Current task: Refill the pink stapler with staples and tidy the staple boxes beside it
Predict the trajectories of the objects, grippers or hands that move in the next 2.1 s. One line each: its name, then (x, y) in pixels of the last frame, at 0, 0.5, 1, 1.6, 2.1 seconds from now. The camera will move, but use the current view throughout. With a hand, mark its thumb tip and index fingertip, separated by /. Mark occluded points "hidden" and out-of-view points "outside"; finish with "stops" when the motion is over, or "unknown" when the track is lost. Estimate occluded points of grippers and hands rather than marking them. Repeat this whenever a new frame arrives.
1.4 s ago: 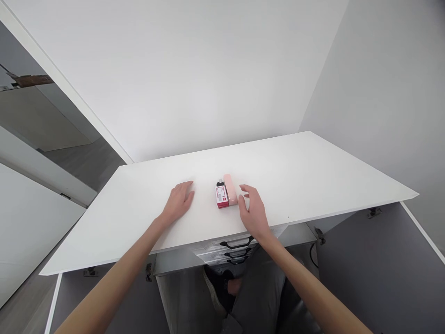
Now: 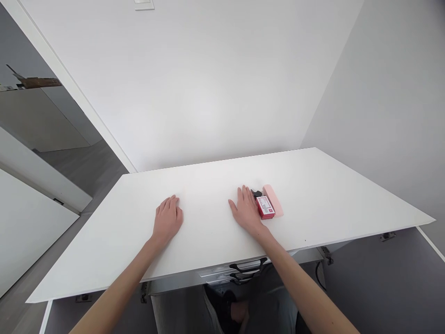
pink stapler: (273, 200) (301, 192) (302, 192) (311, 192) (313, 192)
red and white staple box: (265, 207) (295, 200) (297, 200) (306, 200) (307, 199)
small black staple box: (257, 194) (284, 189) (285, 189) (294, 188) (295, 188)
right hand: (232, 201)/(239, 189) (260, 193)/(265, 183) (263, 193)/(265, 182) (272, 190)/(275, 180) (273, 190)/(276, 181)

